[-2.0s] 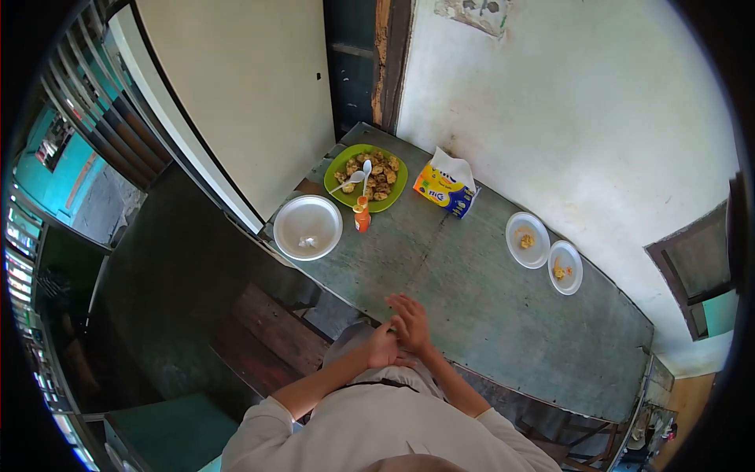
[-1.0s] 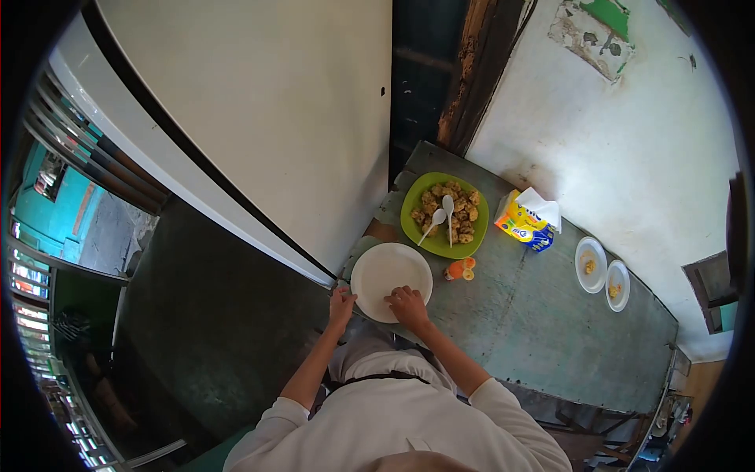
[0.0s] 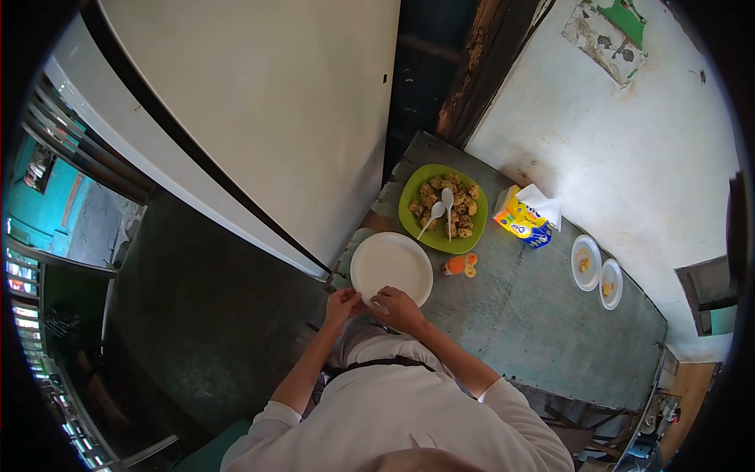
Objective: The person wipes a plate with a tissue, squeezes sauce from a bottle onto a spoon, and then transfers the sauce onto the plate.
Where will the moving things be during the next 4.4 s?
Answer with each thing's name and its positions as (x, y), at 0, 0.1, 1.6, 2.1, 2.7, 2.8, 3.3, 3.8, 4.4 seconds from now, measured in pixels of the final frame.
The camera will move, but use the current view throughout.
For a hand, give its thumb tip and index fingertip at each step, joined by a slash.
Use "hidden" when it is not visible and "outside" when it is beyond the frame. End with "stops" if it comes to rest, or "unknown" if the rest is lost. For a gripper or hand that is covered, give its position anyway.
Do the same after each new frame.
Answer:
white disposable plate: (392, 269) (392, 270) (400, 273) (396, 273) (417, 256) (417, 258) (410, 239) (429, 241) (436, 248)
stack of white disposable plates: (392, 271) (392, 271) (395, 276) (391, 276) (377, 289) (379, 276) stops
crumpled white tissue: hidden hidden hidden hidden (473, 267) (475, 263) (494, 227) (429, 226) (403, 282)
left hand: (359, 293)/(358, 291) (360, 290)/(359, 288) (400, 285)/(395, 274) (396, 286)/(386, 277) (342, 282)/(339, 277) (343, 270)/(342, 266) (356, 222)/(370, 233) (399, 245)/(411, 245) (400, 248)/(416, 252)
right hand: (376, 309)/(375, 300) (375, 308)/(375, 298) (410, 298)/(411, 291) (415, 295)/(416, 290) (465, 259)/(468, 254) (468, 255)/(469, 251) (495, 227)/(498, 206) (441, 247)/(431, 229) (410, 293)/(400, 277)

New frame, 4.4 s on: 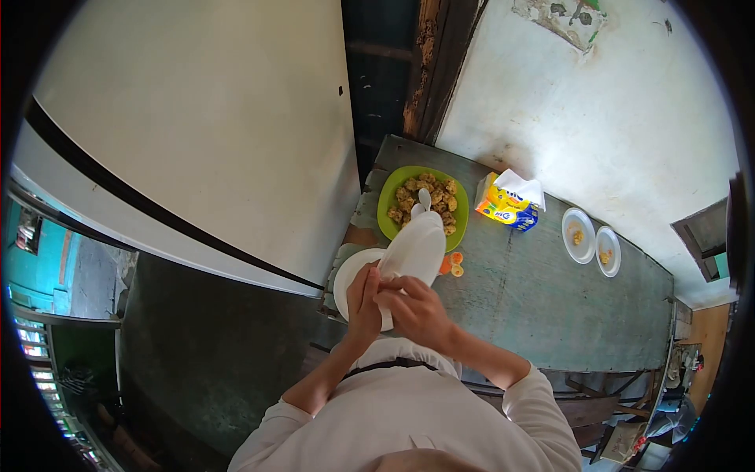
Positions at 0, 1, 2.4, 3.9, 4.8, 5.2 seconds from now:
white disposable plate: (413, 257) (445, 261) (560, 287) (529, 315) stops
crumpled white tissue: (385, 297) (434, 260) (532, 316) (542, 321) stops
orange-red sauce bottle: (451, 263) (451, 263) (451, 263) hidden (471, 296) (475, 283)
left hand: (373, 267)/(391, 266) (409, 266)/(423, 269) (527, 293)/(537, 297) (470, 290)/(467, 275) (474, 298)/(484, 286) (473, 296)/(484, 283)
right hand: (391, 308)/(377, 295) (442, 271)/(438, 258) (537, 331)/(541, 325) (472, 252)/(483, 226) (500, 265)/(485, 263) (479, 264)/(473, 249)

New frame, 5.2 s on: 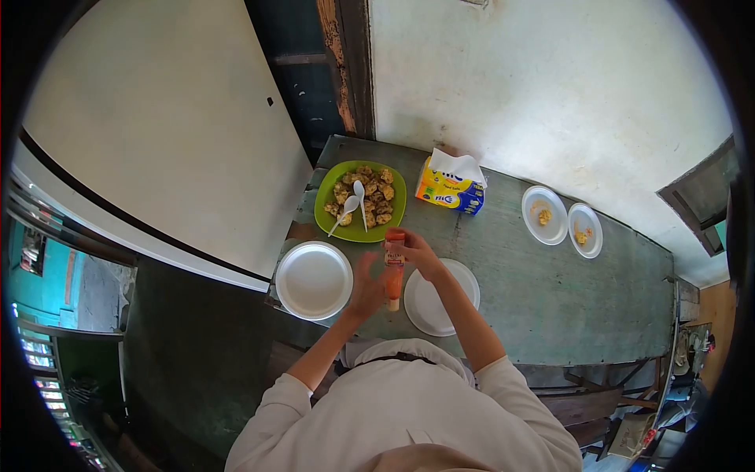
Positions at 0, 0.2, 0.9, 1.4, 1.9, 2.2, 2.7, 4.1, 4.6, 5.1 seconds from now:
orange-red sauce bottle: (394, 267) (388, 250) (385, 258) (429, 255) (447, 270) (448, 262) (433, 232) (366, 241) stops
left hand: (389, 280)/(394, 264) (369, 274)/(363, 251) (380, 284)/(365, 254) (364, 244)/(410, 238) (391, 248)/(434, 245) (387, 245)/(426, 240) (393, 243)/(418, 247) (374, 254)/(355, 232) (402, 296)/(398, 291) (415, 275)/(419, 278)
right hand: (389, 245)/(389, 231) (378, 248)/(387, 226) (377, 268)/(388, 243) (425, 246)/(444, 221) (432, 267)/(452, 252) (432, 262)/(449, 251) (439, 219)/(447, 199) (450, 297)/(455, 281) (453, 311)/(452, 303) (455, 303)/(456, 296)

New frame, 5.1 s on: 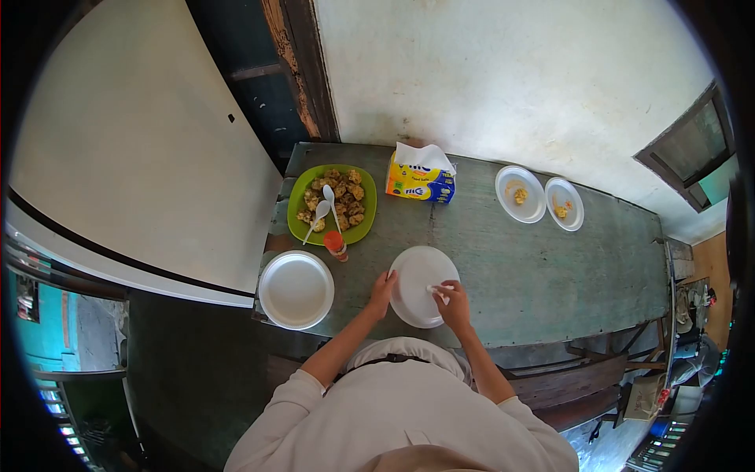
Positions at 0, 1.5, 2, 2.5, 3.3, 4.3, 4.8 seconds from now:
white disposable plate: (423, 286) (428, 250) (414, 245) (405, 250) (399, 247) (415, 252) (427, 275)
crumpled white tissue: (434, 289) (443, 227) (402, 293) (430, 300) (429, 297) (477, 253) (479, 229)
left hand: (394, 271)/(399, 274) (406, 258)/(409, 246) (370, 241)/(385, 232) (347, 239)/(359, 229) (341, 244)/(347, 232) (346, 256)/(358, 239) (377, 276)/(384, 264)
right hand: (437, 294)/(437, 287) (443, 234)/(438, 221) (407, 299)/(391, 284) (433, 297)/(421, 291) (427, 293)/(425, 280) (465, 249)/(466, 243) (473, 226)/(473, 218)

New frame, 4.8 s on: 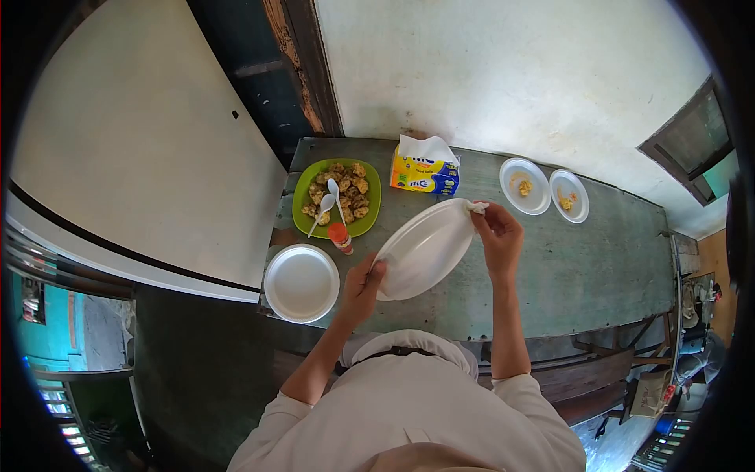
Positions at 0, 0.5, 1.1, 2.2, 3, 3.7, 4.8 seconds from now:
white disposable plate: (425, 250) (421, 246) (421, 238) (420, 242) (421, 245) (422, 238) (414, 213)
crumpled white tissue: (478, 208) (405, 260) (400, 252) (451, 198) (461, 198) (459, 230) (458, 223)
left hand: (380, 264)/(387, 253) (387, 266)/(390, 253) (378, 247)/(388, 236) (376, 241)/(391, 234) (369, 237)/(384, 228) (367, 235)/(382, 227) (357, 225)/(371, 212)
right hand: (476, 213)/(476, 206) (426, 263)/(417, 252) (423, 260)/(407, 246) (461, 214)/(452, 196) (474, 216)/(464, 199) (473, 246)/(462, 229) (468, 238)/(460, 224)

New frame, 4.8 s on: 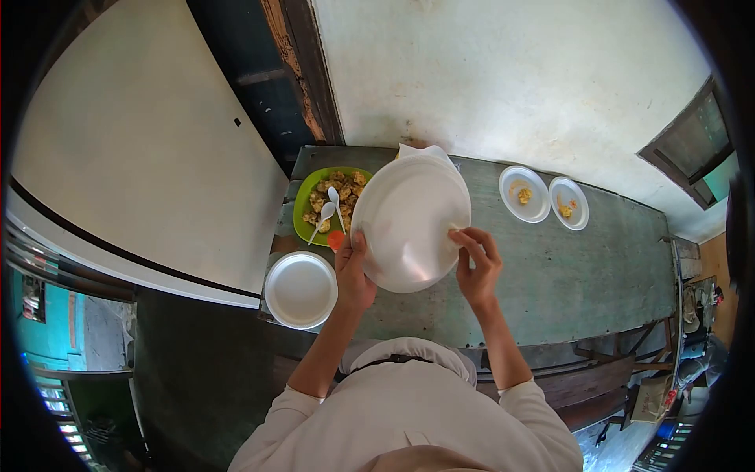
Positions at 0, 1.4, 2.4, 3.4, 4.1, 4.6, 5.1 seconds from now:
white disposable plate: (410, 223) (410, 220) (413, 274) (421, 273) stops
crumpled white tissue: (454, 232) (409, 267) (441, 267) (422, 249) (393, 271) (413, 271) (415, 247)
left hand: (355, 234)/(369, 222) (360, 249)/(368, 230) (385, 285)/(372, 270) (396, 297)/(386, 278) stops
right hand: (464, 248)/(456, 234) (421, 281)/(414, 266) (442, 269)/(439, 263) (427, 252)/(426, 249) (398, 278)/(393, 272) (416, 276)/(412, 269) (422, 251)/(418, 244)

